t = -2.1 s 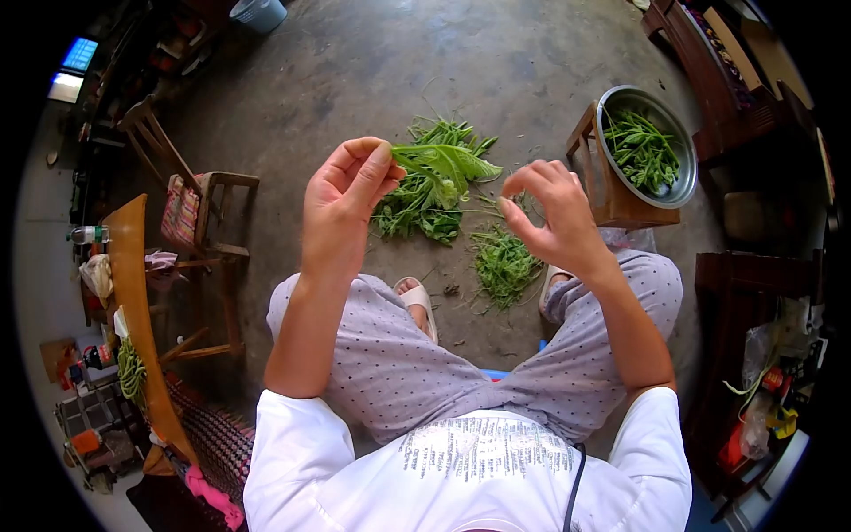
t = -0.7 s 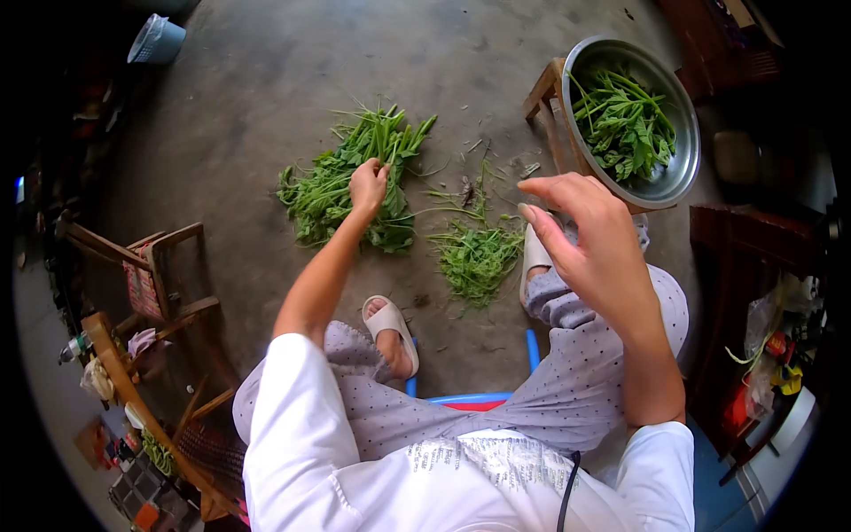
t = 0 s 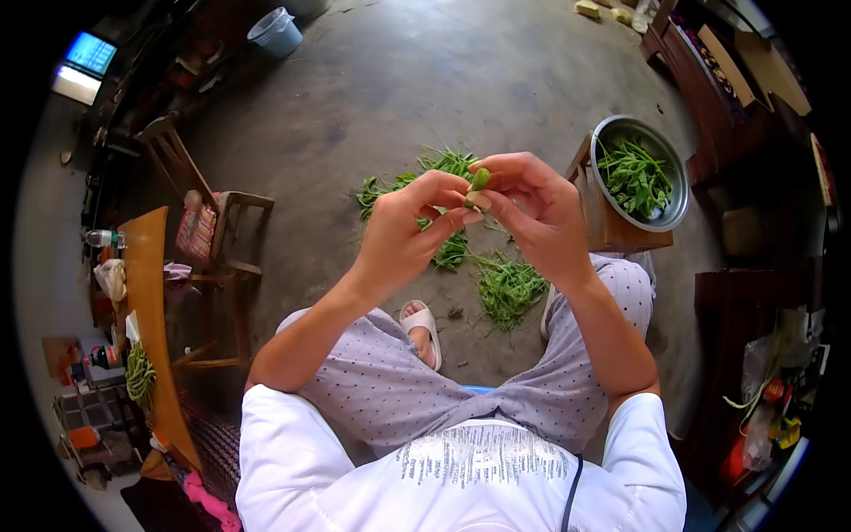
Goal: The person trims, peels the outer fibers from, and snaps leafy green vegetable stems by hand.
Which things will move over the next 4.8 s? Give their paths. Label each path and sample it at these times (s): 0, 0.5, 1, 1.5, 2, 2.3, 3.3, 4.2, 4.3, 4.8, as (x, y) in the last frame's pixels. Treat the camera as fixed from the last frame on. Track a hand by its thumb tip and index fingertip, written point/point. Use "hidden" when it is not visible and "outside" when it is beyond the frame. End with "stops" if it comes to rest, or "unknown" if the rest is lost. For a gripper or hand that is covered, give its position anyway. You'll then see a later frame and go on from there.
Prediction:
long leafy green stem: (476, 190) (429, 200) (466, 205) (467, 200) (457, 233) (429, 207) (471, 231) (465, 248) (460, 244) (412, 209)
left hand: (473, 215)/(468, 191) (431, 214)/(429, 184) (457, 211)/(463, 184) (466, 209)/(468, 183) (410, 174)/(432, 174) (348, 158)/(368, 149) (461, 228)/(468, 206) (421, 192)/(442, 190) (415, 190)/(438, 186) (323, 162)/(345, 150)
right hand: (481, 193)/(478, 174) (449, 202)/(440, 188) (485, 210)/(477, 197) (487, 202)/(484, 196) (484, 189)/(478, 193) (542, 240)/(537, 232) (484, 208)/(477, 206) (489, 192)/(477, 193) (487, 201)/(480, 206) (575, 251)/(569, 234)

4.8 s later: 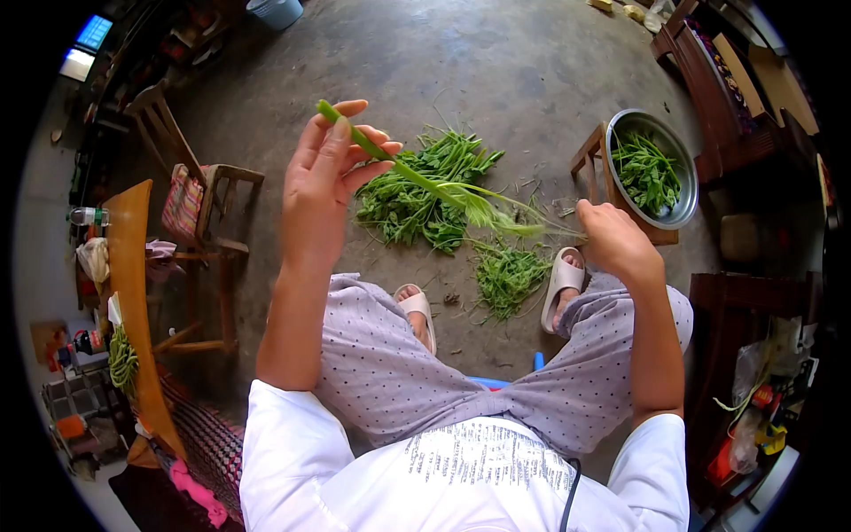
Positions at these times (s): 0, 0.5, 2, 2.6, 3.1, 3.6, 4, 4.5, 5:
long leafy green stem: (428, 185) (351, 157) (500, 241) (495, 231) (456, 198) (491, 236) (507, 215) (502, 212) (494, 227)
left hand: (332, 122)/(359, 110) (273, 117)/(288, 107) (466, 177)/(477, 169) (452, 171)/(472, 166) (368, 136)/(392, 121) (491, 212)/(490, 196) (490, 215)/(503, 197) (484, 207)/(501, 192) (460, 181)/(476, 168)
right hand: (593, 242)/(589, 225) (592, 224)/(592, 210) (538, 179)/(525, 175) (495, 224)/(492, 203) (567, 238)/(567, 238) (535, 203)/(527, 189) (536, 220)/(532, 208) (526, 209)/(516, 212) (525, 194)/(513, 194)

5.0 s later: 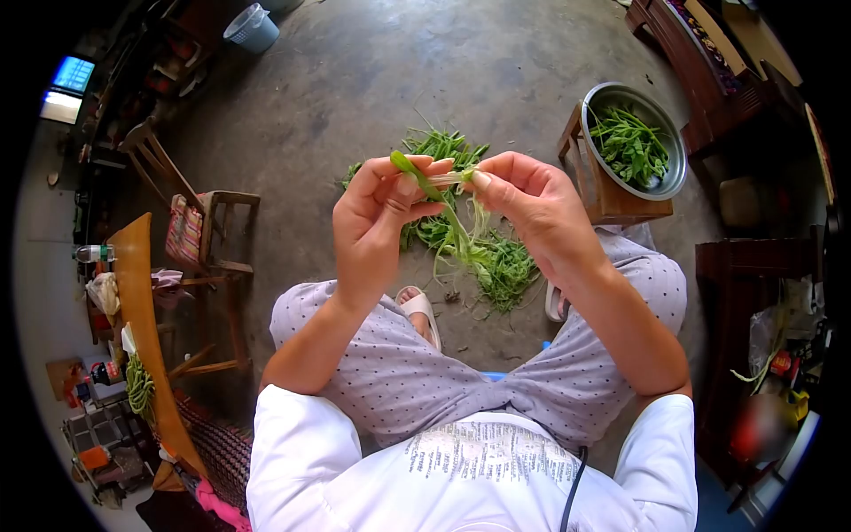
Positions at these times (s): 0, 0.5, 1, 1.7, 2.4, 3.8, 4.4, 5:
long leafy green stem: (449, 215) (441, 205) (369, 174) (475, 207) (456, 209) (460, 205) (426, 202) (346, 179)
left hand: (406, 176)/(424, 162) (370, 156)/(389, 146) (283, 149)/(301, 129) (470, 217)/(472, 199) (414, 170)/(424, 156) (451, 207)/(451, 196) (363, 152)/(375, 137) (216, 166)/(222, 149)
right hand: (475, 179)/(468, 181) (482, 182)/(478, 191) (548, 239)/(549, 229) (497, 205)/(494, 198) (499, 174)/(488, 172) (471, 200)/(477, 210) (482, 194)/(492, 203) (565, 238)/(571, 235)

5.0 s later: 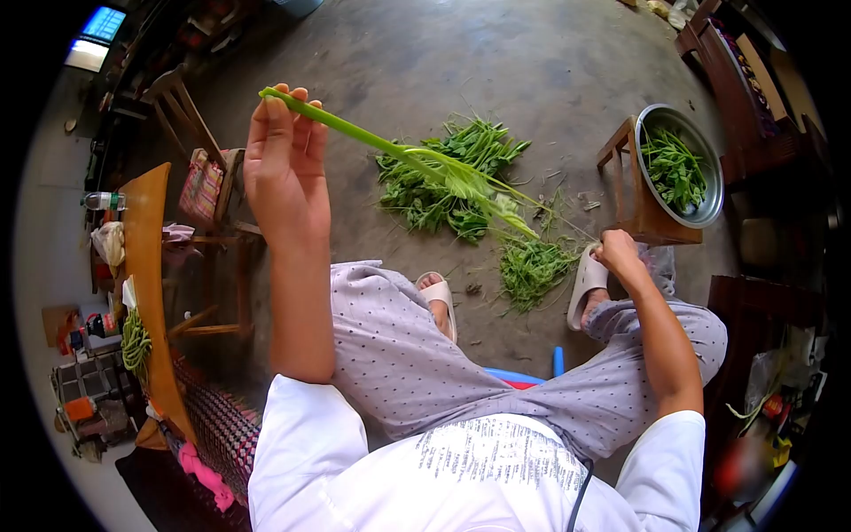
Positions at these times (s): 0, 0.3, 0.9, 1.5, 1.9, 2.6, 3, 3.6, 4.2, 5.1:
long leafy green stem: (402, 153) (371, 146) (356, 151) (426, 168) (427, 160) (495, 228) (483, 218) (502, 198) (495, 198) (558, 290)
left hand: (269, 111)/(278, 94) (229, 129)/(236, 103) (220, 141)/(223, 115) (308, 123)/(313, 87) (322, 91)/(321, 69) (523, 220)/(527, 211) (536, 209)/(539, 200) (537, 194)/(538, 188) (458, 131)/(467, 125) (662, 144)/(649, 120)
right hand: (600, 249)/(606, 246) (628, 262)/(630, 257) (567, 265)/(557, 250) (517, 240)/(515, 217) (525, 221)/(521, 208) (557, 225)/(554, 213) (557, 207)/(552, 209) (565, 190)/(554, 193) (552, 228)/(556, 229) (580, 245)/(581, 242)

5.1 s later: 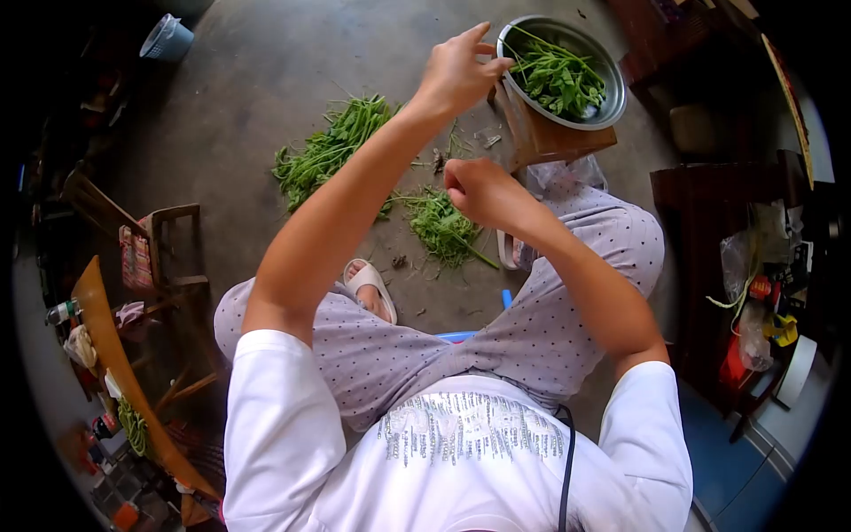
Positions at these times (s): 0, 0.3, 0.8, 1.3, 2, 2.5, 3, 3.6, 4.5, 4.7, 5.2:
long leafy green stem: (460, 241) (460, 241) (458, 241) (436, 222) (250, 214) (245, 170) (269, 173) (258, 156) (247, 154) (234, 158) (195, 190)
left hand: (507, 53)/(490, 35) (450, 206)/(441, 214) (473, 263)/(469, 263) (413, 247)/(426, 239) (255, 114)/(267, 109) (268, 129)/(268, 129) (279, 131)/(286, 141) (278, 144)/(275, 146) (245, 144)/(256, 139) (222, 149)/(234, 146) (183, 175)/(194, 172)
right hand: (452, 190)/(453, 186) (488, 168)/(485, 164) (463, 153)/(464, 145) (452, 160)/(448, 149) (342, 187)/(339, 189) (360, 150)/(348, 133) (341, 181)/(339, 180) (343, 158)/(348, 146) (377, 131)/(383, 122) (438, 83)/(441, 84) (564, 41)/(549, 45)

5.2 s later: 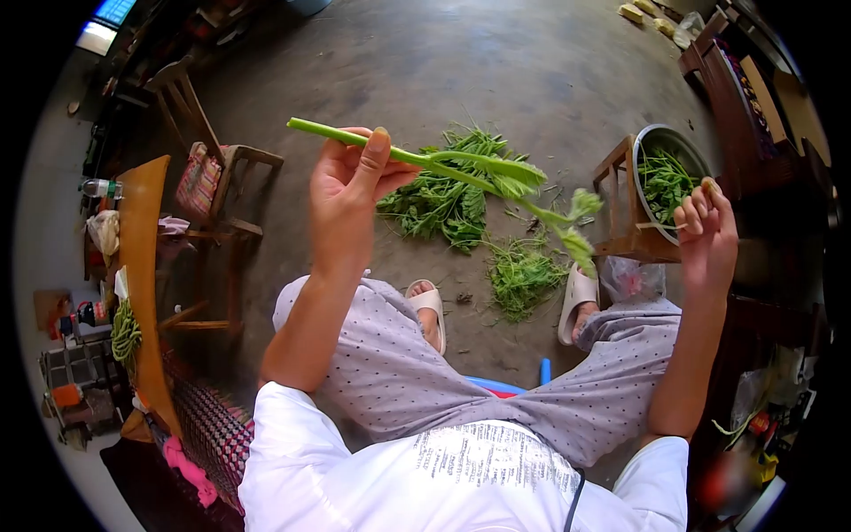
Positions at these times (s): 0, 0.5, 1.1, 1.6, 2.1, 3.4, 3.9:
long leafy green stem: (449, 170) (469, 189) (532, 196) (525, 230) (526, 223) (505, 240) (509, 248)
left hand: (376, 134)/(378, 136) (415, 164)/(412, 151) (494, 258)/(498, 224) (497, 227)/(512, 211) (510, 202)/(523, 189) (504, 208)/(509, 194) (508, 214)/(509, 204)
right hand: (715, 185)/(705, 183) (564, 278)/(570, 267) (546, 215)/(550, 198) (543, 238)/(543, 217) (531, 229)/(516, 243) (533, 225)/(549, 179) (542, 223)/(547, 212)

